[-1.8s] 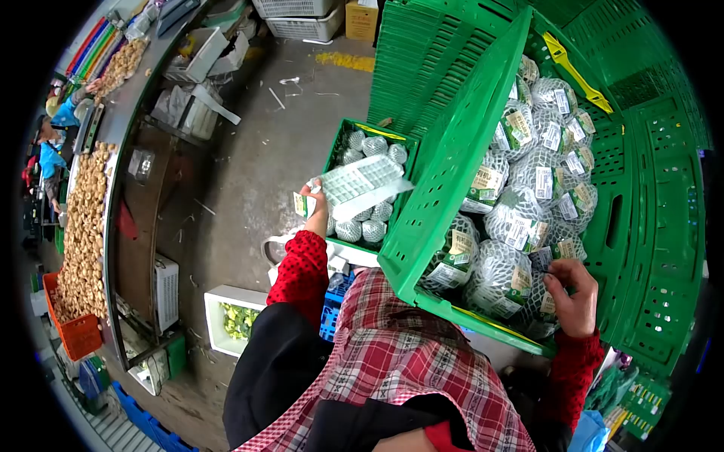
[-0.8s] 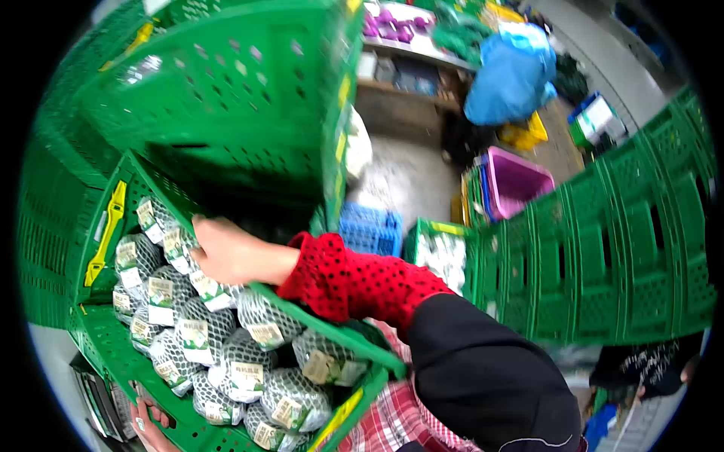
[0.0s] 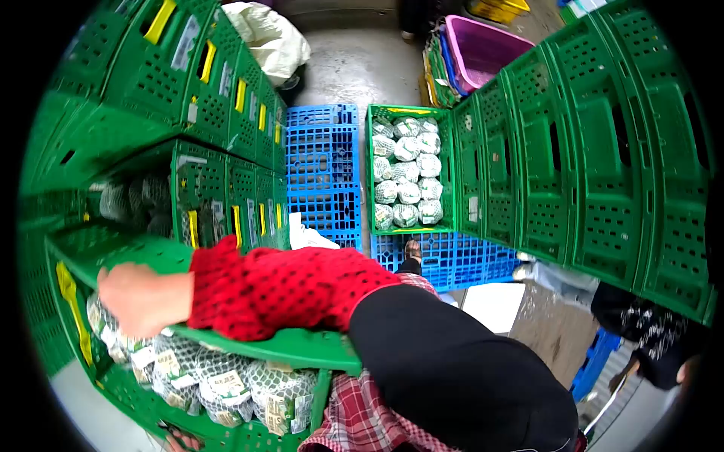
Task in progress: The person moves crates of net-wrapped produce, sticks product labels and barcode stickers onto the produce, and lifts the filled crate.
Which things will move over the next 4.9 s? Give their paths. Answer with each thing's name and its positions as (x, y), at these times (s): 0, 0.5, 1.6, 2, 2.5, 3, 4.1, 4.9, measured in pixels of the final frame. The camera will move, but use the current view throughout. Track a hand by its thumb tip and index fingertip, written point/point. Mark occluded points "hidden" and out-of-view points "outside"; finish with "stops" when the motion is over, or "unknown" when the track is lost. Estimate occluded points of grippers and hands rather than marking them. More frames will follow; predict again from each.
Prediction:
green crate of net-wrapped produce: (192, 345) (329, 301) (372, 202) stops
barcode sticker sheet: hidden hidden (229, 310) (229, 310) (229, 310) (229, 310) (170, 370) (213, 315)
left hand: (159, 427)/(167, 429) (256, 433)/(266, 434) (324, 181)/(321, 178) (305, 220)/(306, 208) (205, 322)/(213, 331) (211, 329)/(215, 337) (173, 382)/(175, 381) (265, 341)/(271, 340)
right hand: (137, 316)/(119, 276) (405, 231)/(388, 188) (419, 214)/(423, 201) (359, 303)/(372, 297) (235, 284)/(243, 282) (196, 307)/(202, 304) (166, 366)/(163, 364) (199, 308)/(192, 304)

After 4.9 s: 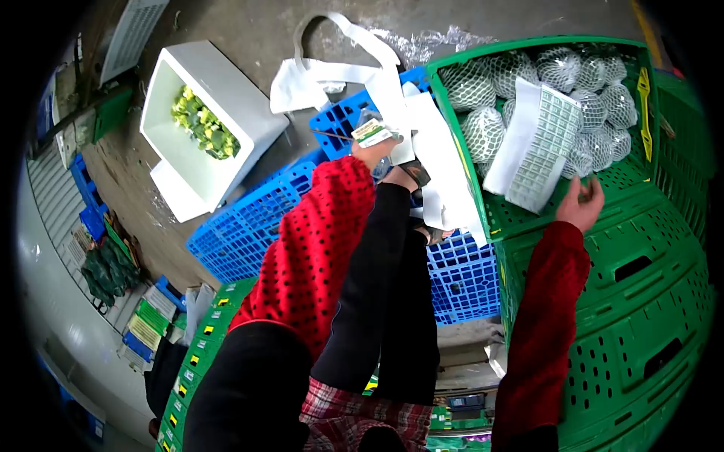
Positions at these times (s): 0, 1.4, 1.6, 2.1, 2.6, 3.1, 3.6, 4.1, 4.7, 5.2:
long strip of product labels: hidden (387, 153) (400, 167) hidden hidden hidden hidden hidden hidden hidden
left hand: (402, 139)/(397, 135) (429, 181)/(418, 177) (440, 177)/(436, 181) unknown
right hand: (575, 175)/(594, 178) (433, 202)/(439, 190) (443, 195)/(445, 191) outside unknown

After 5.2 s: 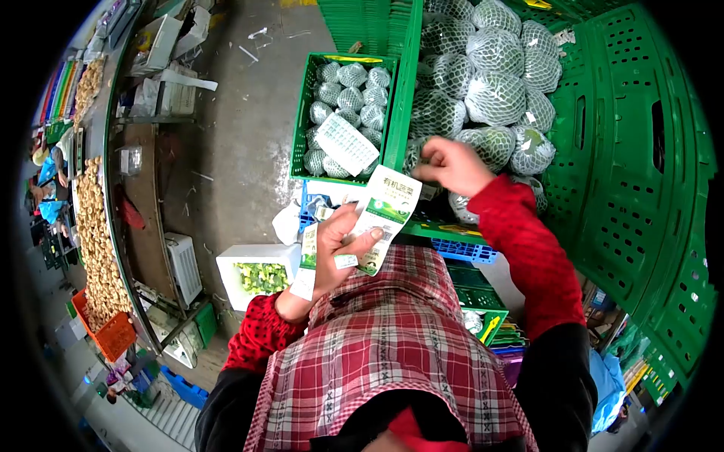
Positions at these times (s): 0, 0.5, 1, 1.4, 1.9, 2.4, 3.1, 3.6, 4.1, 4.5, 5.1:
long strip of product labels: (382, 215) (413, 242) (438, 261) (430, 227) (428, 232) (429, 243) (431, 216) (451, 259) (459, 230) (462, 245) (444, 226)
green and white product label: hidden (429, 230) (502, 208) (479, 214) (475, 211) stops
green and white product label: hidden hidden hidden hidden (445, 225) (509, 184) (489, 157) stops
green and white product label: hidden hidden hidden hidden hidden hidden hidden (547, 214) (518, 206) (525, 207) (525, 207)
green and white product label: hidden hidden hidden hidden hidden hidden hidden hidden hidden (482, 246) (536, 160)
left hand: (380, 234)/(383, 219) (416, 252)/(429, 232) (421, 279)/(411, 277) (412, 244)/(412, 233) (413, 245)/(409, 239) (415, 255)/(407, 248) (414, 242)/(410, 229) (445, 275)/(445, 264) (448, 247)/(451, 238) (469, 254)/(477, 237) (432, 245)/(427, 242)
right hand: (425, 173)/(424, 159) (446, 235)/(449, 219) (531, 210)/(532, 214) (489, 217)/(507, 209) (468, 210)/(471, 203) (521, 181)/(525, 184) (471, 205)/(473, 179) (560, 207)/(565, 210) (516, 219)/(526, 191) (480, 253)/(486, 241) (530, 162)/(550, 158)

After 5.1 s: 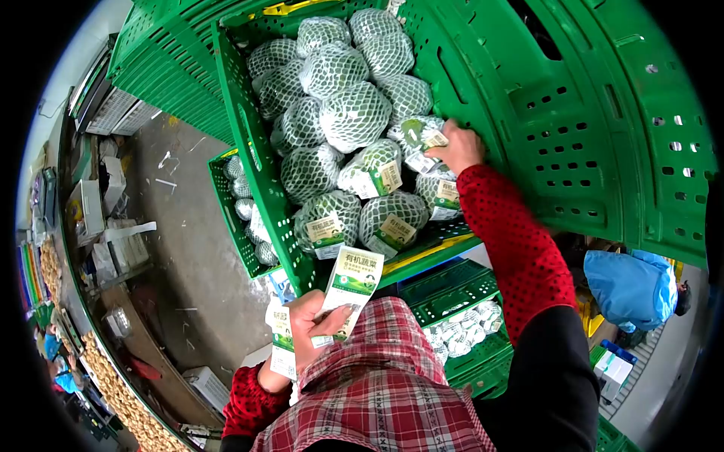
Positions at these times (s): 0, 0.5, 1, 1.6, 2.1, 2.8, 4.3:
long strip of product labels: (350, 288) (329, 272) (315, 288) (302, 257) (271, 285) (285, 301) (256, 258)
green and white product label: hidden hidden (332, 273) (350, 118) stops
green and white product label: hidden hidden hidden hidden (300, 286) (302, 176) (304, 175)
left hand: (346, 313)/(342, 311) (334, 299)/(332, 286) (336, 291)/(332, 272) (295, 293)/(292, 290) (292, 309)/(278, 298) (280, 332)/(274, 332) (263, 279)/(262, 263)
right hand: (425, 155)/(442, 136) (362, 257)/(351, 230) (341, 275)/(341, 259) (359, 123)/(365, 89) (305, 293)/(298, 274) (309, 174)/(316, 149) (283, 125)/(295, 112)

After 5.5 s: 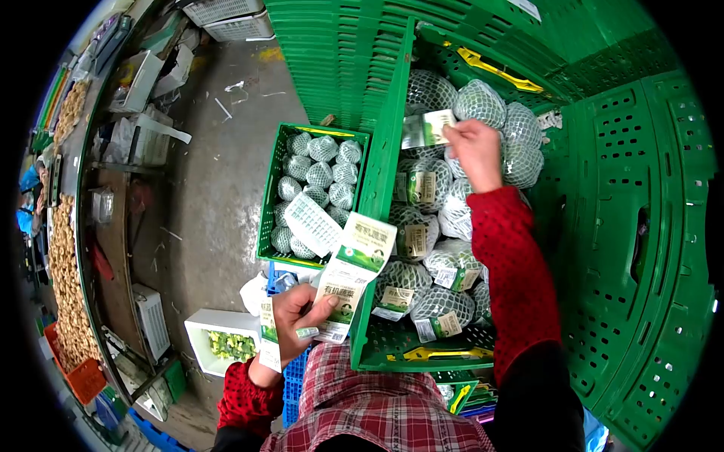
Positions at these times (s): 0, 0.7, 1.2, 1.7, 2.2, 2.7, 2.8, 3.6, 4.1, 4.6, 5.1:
long strip of product labels: (353, 269) (360, 255) (427, 273) (430, 259) (460, 319) (446, 293) (443, 289) (474, 275) (478, 309) (474, 288) (469, 278)
green and white product label: hidden hidden (493, 214) (475, 153) (487, 160) stops
green and white product label: hidden hidden hidden hidden (470, 303) (523, 208) (520, 210) (524, 214) stops
green and white product label: hidden hidden hidden hidden hidden hidden hidden (495, 280) (495, 282) (509, 277) (537, 246)
left hand: (331, 300)/(327, 307) (343, 291)/(350, 274) (415, 302)/(398, 305) (425, 287)/(422, 270) (466, 322)/(447, 315) (438, 316)/(421, 314) (435, 315)/(426, 308) (461, 302)/(472, 290) (486, 297)/(477, 287) (465, 295)/(457, 263) (474, 292)/(453, 291)
right hand: (442, 130)/(447, 131) (403, 182)/(402, 167) (514, 203)/(518, 207) (471, 162)/(495, 145) (493, 303)/(498, 299) (520, 211)/(539, 200) (522, 213)/(544, 204) (492, 286)/(496, 253) (498, 285)/(508, 276) (521, 265)/(521, 258) (555, 239)/(554, 232)

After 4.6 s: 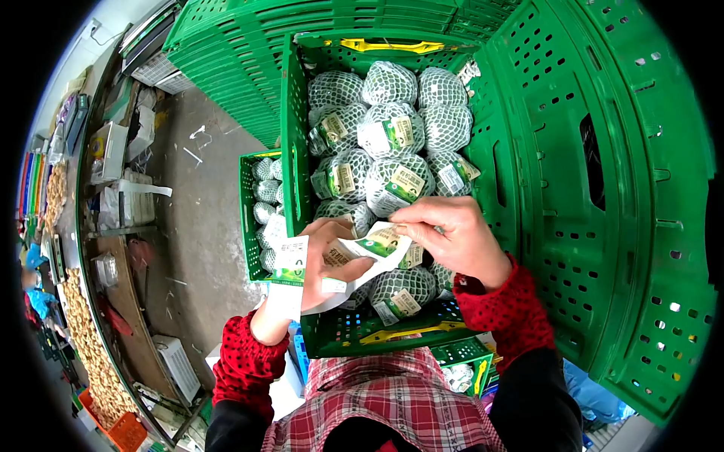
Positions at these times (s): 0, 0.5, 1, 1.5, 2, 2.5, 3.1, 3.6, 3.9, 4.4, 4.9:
long strip of product labels: (364, 260) (359, 251) (358, 251) (314, 263) (317, 278) (314, 205) (306, 172) (332, 178) (316, 177) (291, 164) (264, 204)
green and white product label: (381, 241) (421, 201) (450, 132) (445, 132) (445, 132) (445, 132) (445, 132) (445, 132) (445, 132) (445, 132) hidden
green and white product label: hidden hidden hidden (326, 244) (320, 248) (396, 79) (394, 79) (394, 79) (394, 79) (394, 79) hidden
green and white product label: hidden hidden hidden hidden hidden hidden (319, 161) (443, 82) (437, 81) (426, 75) (426, 75)
green and white product label: hidden hidden hidden hidden hidden hidden hidden hidden hidden (305, 172) (321, 86)
left hand: (366, 268)/(354, 240) (366, 264)/(347, 267) (349, 274)/(342, 257) (298, 250)/(285, 236) (332, 257)/(319, 257) (321, 221)/(314, 204) (319, 182)/(313, 161) (329, 201)/(323, 194) (318, 199)/(315, 176) (300, 210)/(287, 195) (265, 236)/(261, 231)
right hand: (403, 226)/(400, 218) (448, 187)/(445, 180) (450, 136)/(472, 124) (345, 240)/(361, 231) (347, 246)/(340, 234) (397, 82)/(416, 72) (333, 176)/(330, 158) (442, 76)/(456, 72) (429, 89)/(446, 74) (310, 156)/(300, 124) (337, 76)/(339, 74)

